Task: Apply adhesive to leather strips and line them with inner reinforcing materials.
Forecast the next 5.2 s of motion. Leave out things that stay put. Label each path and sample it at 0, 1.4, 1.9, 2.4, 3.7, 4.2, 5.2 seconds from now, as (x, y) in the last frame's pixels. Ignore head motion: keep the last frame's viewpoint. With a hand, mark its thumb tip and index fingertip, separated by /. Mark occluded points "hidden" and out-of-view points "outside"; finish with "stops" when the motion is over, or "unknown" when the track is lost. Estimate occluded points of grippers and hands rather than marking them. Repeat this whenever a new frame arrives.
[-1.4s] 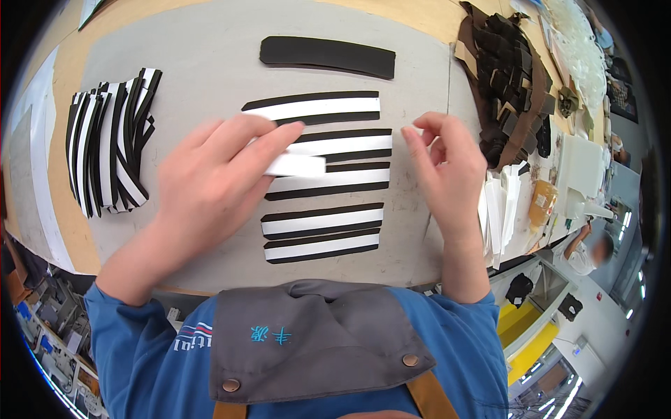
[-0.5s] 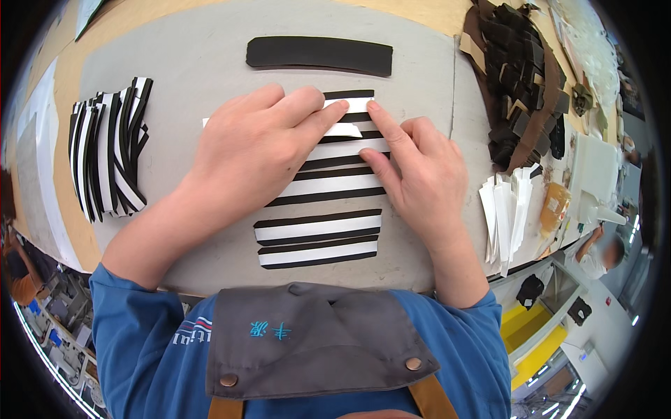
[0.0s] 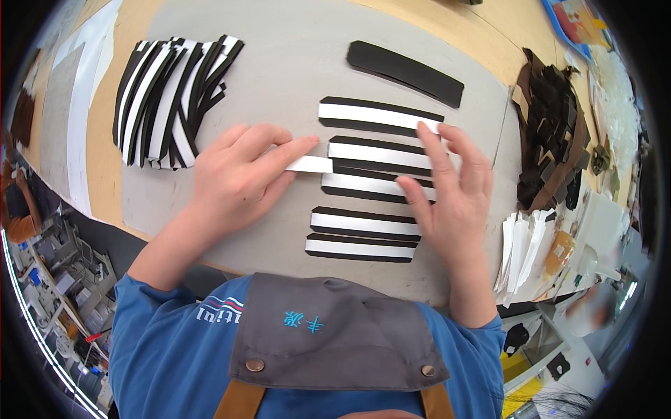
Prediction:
black leather strip with white lining: (361, 249) (361, 249) (361, 249) (361, 249) (361, 249) (361, 249) (368, 224)
white reinforcing strips: (299, 163) (405, 264) (494, 269) (480, 275) stops
left hand: (279, 164)/(314, 137) (411, 288)/(444, 222) (413, 211)/(434, 145) (406, 146)/(407, 70) (414, 194)/(425, 129) (383, 251)/(402, 196) (337, 227)/(354, 212)
right hand: (401, 179)/(418, 127) (385, 275)/(376, 246) (460, 258)/(454, 253) (448, 263)/(444, 259) stops

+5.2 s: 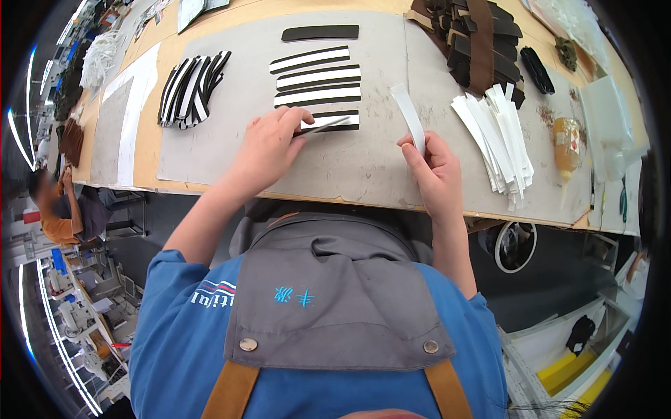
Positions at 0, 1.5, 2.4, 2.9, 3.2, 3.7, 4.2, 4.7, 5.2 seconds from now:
black leather strip with white lining: (315, 128) (313, 130) (343, 170) (349, 186) (351, 186) (352, 188) (363, 168) (353, 163) (314, 120)
left hand: (299, 143)/(306, 125) (302, 135)/(306, 123) (333, 177)/(331, 137) (344, 163)/(343, 153) (345, 167)/(346, 160) (347, 163)/(350, 169) (352, 182)/(352, 171) (328, 173)/(331, 166) (280, 143)/(276, 113)
right hand: (404, 147)/(401, 148) (423, 133)/(438, 105) (348, 171)/(353, 156) (355, 174)/(362, 152) (361, 174)/(363, 159) (362, 168)/(361, 166) (382, 144)/(375, 142) (387, 137)/(385, 136) (350, 131)/(359, 103)

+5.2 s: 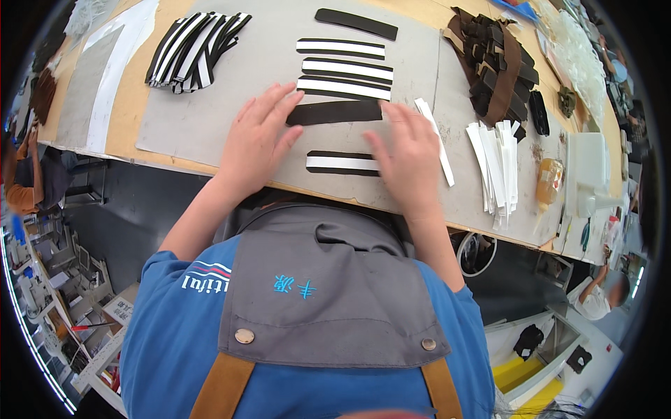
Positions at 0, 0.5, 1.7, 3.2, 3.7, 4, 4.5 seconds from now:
black leather strip with white lining: (347, 69) (347, 69) (347, 69) (347, 69) (353, 79) (337, 44) (346, 42)
black leather strip with white lining: (344, 88) (344, 88) (344, 88) (347, 100) (353, 75) (337, 42) (345, 40)
black leather strip with white lining: (348, 163) (348, 163) (381, 168) (358, 93) (362, 69) (342, 37) (341, 33)
black leather strip with white lining: (334, 112) (335, 113) (361, 159) (344, 87) (352, 66) (335, 38) (345, 36)
left hand: (294, 128)/(297, 95) (304, 161)/(314, 119) (329, 163)/(338, 155) (316, 97)/(326, 80) (327, 79)/(335, 60) (321, 60)/(326, 41) (317, 51)/(326, 38)
right hand: (371, 132)/(386, 107) (336, 156)/(356, 110) (430, 168)/(432, 166) (431, 168)/(432, 168) (430, 168)/(431, 169) (431, 169)/(432, 170) (439, 166)/(438, 167)

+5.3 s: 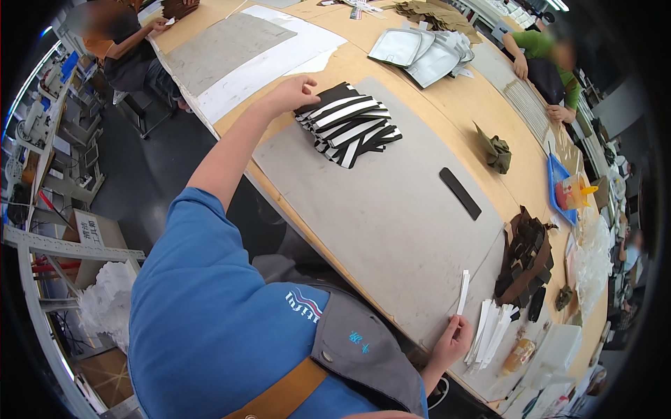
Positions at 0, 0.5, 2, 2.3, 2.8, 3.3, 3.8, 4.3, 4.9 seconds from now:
plain black leather strip: (460, 193) (460, 193) (460, 193) (464, 199) (448, 228) (449, 232) (411, 271) stops
plain black leather strip: hidden hidden hidden hidden hidden hidden (436, 222) (437, 224) (413, 253)
left hand: (318, 97)/(315, 83) (320, 107)/(321, 96) (413, 143)/(427, 121) (450, 199)/(468, 185) (429, 221)/(435, 216) (429, 227)/(435, 226) (413, 213)/(424, 200) (416, 206)/(424, 204) (355, 286)/(385, 277)
right hand: (456, 317)/(455, 317) (456, 318)/(456, 318) (449, 316)/(450, 316) (444, 317)/(446, 317) (448, 319)/(449, 319) (448, 320)/(449, 321) (448, 245)/(455, 236) (453, 247)/(454, 237) (430, 282)/(430, 273)

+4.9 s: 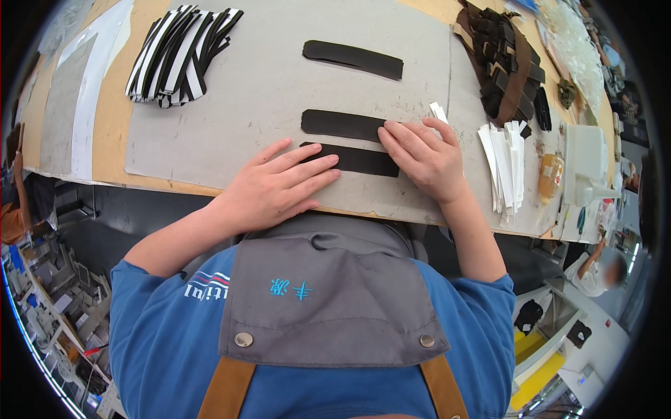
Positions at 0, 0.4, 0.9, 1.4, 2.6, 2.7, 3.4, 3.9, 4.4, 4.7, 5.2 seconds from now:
plain black leather strip: (353, 58) (356, 58) (355, 68) (359, 95) stops
plain black leather strip: hidden hidden hidden (361, 55) (369, 35) (368, 35) (360, 39) stops
plain black leather strip: hidden hidden hidden hidden (369, 62) (369, 62) (358, 60) (359, 61) (366, 52) (424, 32) (384, 40)
plain black leather strip: hidden hidden hidden hidden hidden hidden hidden hidden (367, 48) (424, 33) (384, 40)
tan cardboard strip: hidden hidden hidden hidden hidden hidden hidden hidden (353, 62) (365, 63) (309, 47)
left hand: (311, 204)/(335, 173) (314, 83)/(334, 50) (326, 63)/(342, 35) (328, 87)/(343, 61) (330, 92)/(347, 65) (334, 90)/(345, 64) (314, 69)/(335, 48) (335, 60)/(344, 42) (342, 36)/(339, 22) (342, 66)/(340, 48) (276, 53)/(278, 43)
right hand: (396, 144)/(387, 135) (381, 78)/(385, 54) (392, 82)/(385, 72) (390, 72)/(389, 56) (404, 58)/(400, 48) (399, 56)/(400, 46) (377, 68)/(384, 55) (375, 70)/(382, 56) (390, 63)/(393, 54) (431, 43)/(429, 32) (399, 55)/(396, 44)

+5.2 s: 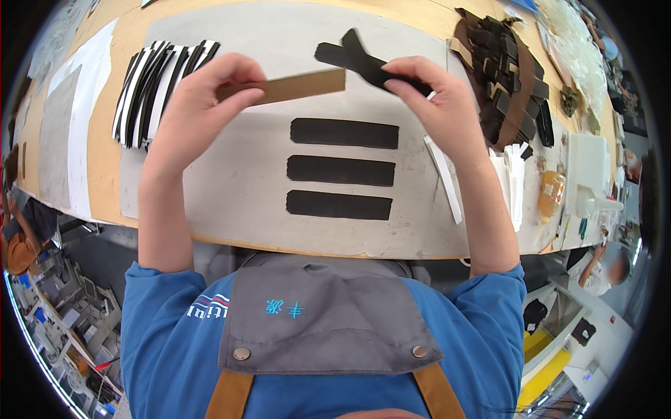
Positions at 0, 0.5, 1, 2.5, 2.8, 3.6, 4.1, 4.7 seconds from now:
plain black leather strip: (373, 69) (351, 89) (341, 97) stops
plain black leather strip: (373, 69) (351, 89) (334, 66) (423, 84) (354, 49) (363, 47) stops
tan cardboard strip: (288, 87) (88, 207) (138, 249) (348, 112) (320, 136) (450, 271) hidden hidden
left hand: (255, 92)/(257, 81) (91, 225)/(94, 212) (140, 254)/(142, 254) (311, 105)/(345, 70) (288, 140)/(329, 103) (387, 222)/(394, 213) (378, 191)/(384, 187) (310, 112)/(320, 85)
right hand: (391, 84)/(387, 71) (372, 85)/(387, 85) (354, 81)/(359, 74) (434, 92)/(430, 81) (367, 51)/(373, 33) (450, 264)/(441, 263) (479, 245)/(476, 244) (486, 304)/(466, 282)

